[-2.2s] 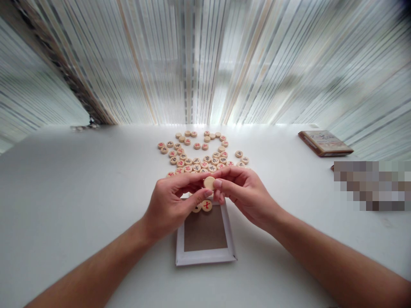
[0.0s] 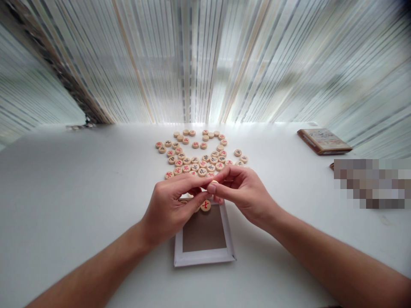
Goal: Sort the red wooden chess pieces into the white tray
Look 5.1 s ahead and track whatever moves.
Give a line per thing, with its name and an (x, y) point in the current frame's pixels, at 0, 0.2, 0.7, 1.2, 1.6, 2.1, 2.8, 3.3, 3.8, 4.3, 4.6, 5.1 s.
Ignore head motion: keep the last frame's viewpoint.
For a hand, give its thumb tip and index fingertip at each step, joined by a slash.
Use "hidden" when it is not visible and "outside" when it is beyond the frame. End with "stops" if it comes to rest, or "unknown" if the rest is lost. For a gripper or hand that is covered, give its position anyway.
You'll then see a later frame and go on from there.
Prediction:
round wooden chess piece with red 士 character: (209, 187) (209, 188) (209, 183) (211, 187) (208, 180) (207, 181) (207, 186) (206, 204) stops
left hand: (210, 193)/(217, 182) (209, 194)/(217, 184) (209, 189)/(210, 176) (210, 192)/(220, 181) (206, 188)/(208, 177) (206, 183)/(206, 177) (205, 181)/(201, 172) (192, 169)/(192, 171) (191, 169)/(192, 170) (191, 168)/(191, 169) (191, 169)/(192, 169) (187, 165)/(188, 165)
right hand: (206, 195)/(215, 188) (205, 195)/(216, 190) (210, 183)/(204, 178) (207, 195)/(208, 188) (209, 188)/(207, 173) (209, 188)/(206, 177) (208, 192)/(204, 185) (209, 206)/(210, 206) (208, 208)/(210, 208) (208, 208)/(211, 209) (207, 208)/(210, 209) (228, 168)/(228, 175)

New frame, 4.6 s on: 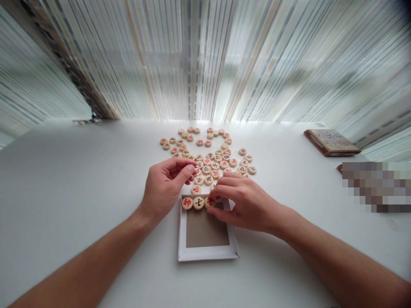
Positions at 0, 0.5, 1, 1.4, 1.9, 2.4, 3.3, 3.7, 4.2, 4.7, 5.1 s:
round wooden chess piece with black character: hidden hidden hidden hidden hidden hidden hidden hidden hidden (232, 166) (237, 157)
left hand: (197, 166)/(197, 166) (193, 162)/(193, 162) (190, 160)/(190, 162) (189, 161)/(191, 160) (189, 161)/(190, 162) (184, 159)/(187, 159) (178, 155)/(178, 158) (186, 162)/(186, 165) (187, 163)/(187, 167) stops
right hand: (211, 205)/(214, 206) (234, 166)/(233, 173) (216, 201)/(217, 203) (212, 205)/(213, 206) (223, 179)/(222, 184) (231, 162)/(232, 169) (242, 151)/(240, 158) (234, 159)/(227, 156) (232, 165)/(225, 165) (227, 171)/(225, 168) (232, 159)/(233, 158)

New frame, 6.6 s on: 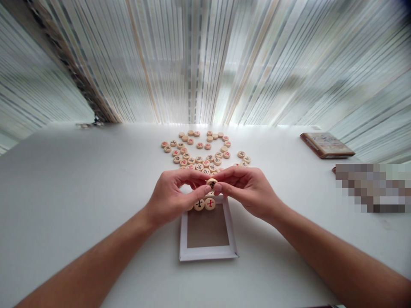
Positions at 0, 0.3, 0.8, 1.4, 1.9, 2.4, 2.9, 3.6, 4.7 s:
left hand: (212, 189)/(214, 180) (211, 189)/(213, 179) (213, 192)/(216, 184) (214, 190)/(215, 175) (214, 191)/(217, 178) (217, 198)/(223, 189) (217, 196)/(220, 180) (218, 199)/(223, 190) (220, 199)/(224, 183)
right hand: (212, 193)/(211, 182) (212, 188)/(211, 181) (211, 191)/(213, 186) (215, 182)/(209, 171) (212, 196)/(208, 180) (214, 194)/(216, 190) (217, 184)/(211, 183) (214, 199)/(217, 194) (218, 190)/(211, 191)

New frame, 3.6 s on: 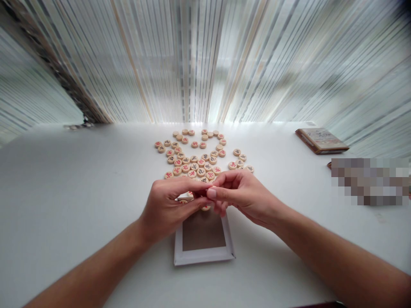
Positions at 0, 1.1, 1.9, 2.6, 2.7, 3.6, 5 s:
round wooden chess piece with black character: (209, 193) (209, 190) (209, 191) (208, 181) stops
left hand: (212, 200)/(218, 191) (214, 200)/(218, 183) (212, 200)/(216, 185) (204, 186)/(208, 178) (204, 187)/(208, 178) (210, 191)/(209, 175) (204, 183)/(212, 173)
right hand: (207, 202)/(211, 195) (211, 192)/(205, 192) (209, 194)/(204, 193) (208, 190)/(206, 177) (209, 191)/(206, 177) (209, 186)/(205, 178) (208, 192)/(208, 180)

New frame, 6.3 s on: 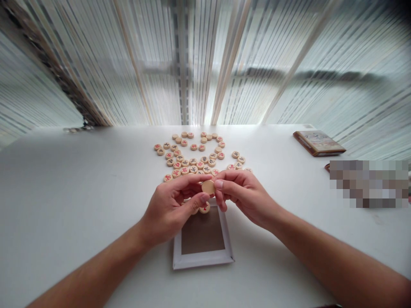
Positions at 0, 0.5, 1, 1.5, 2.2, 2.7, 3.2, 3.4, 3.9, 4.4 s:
left hand: (212, 197)/(213, 179) (213, 197)/(212, 182) (212, 198)/(213, 181) (212, 200)/(219, 184) (214, 202)/(227, 189) (212, 198)/(218, 185) (211, 200)/(217, 185) (211, 199)/(215, 184) (207, 190)/(212, 182) (209, 188)/(211, 179)
right hand: (210, 184)/(213, 195) (206, 196)/(207, 193) (206, 201)/(210, 197) (206, 189)/(214, 199) (204, 196)/(218, 203) (208, 198)/(216, 199) (208, 195)/(216, 200) (208, 195)/(214, 199) (207, 196)/(209, 189) (209, 183)/(209, 189)

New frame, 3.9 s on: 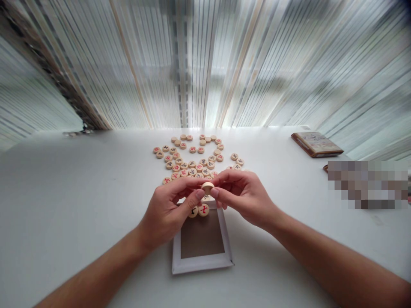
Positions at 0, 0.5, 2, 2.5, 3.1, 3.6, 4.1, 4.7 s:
round wooden chess piece with black character: (207, 187) (207, 186) (211, 193) (217, 210) stops
left hand: (207, 192)/(211, 185) (208, 191)/(210, 181) (198, 181)/(198, 181) (193, 178)/(194, 182) (193, 178)/(195, 182) (193, 179)/(195, 183) (193, 179)/(196, 182) (182, 224)/(182, 214)
right hand: (206, 199)/(209, 191) (208, 186)/(208, 191) (211, 200)/(208, 195) (220, 216)/(217, 214) (218, 215)/(217, 214) (220, 214)/(217, 210) (222, 213)/(216, 213) (202, 214)/(200, 211)

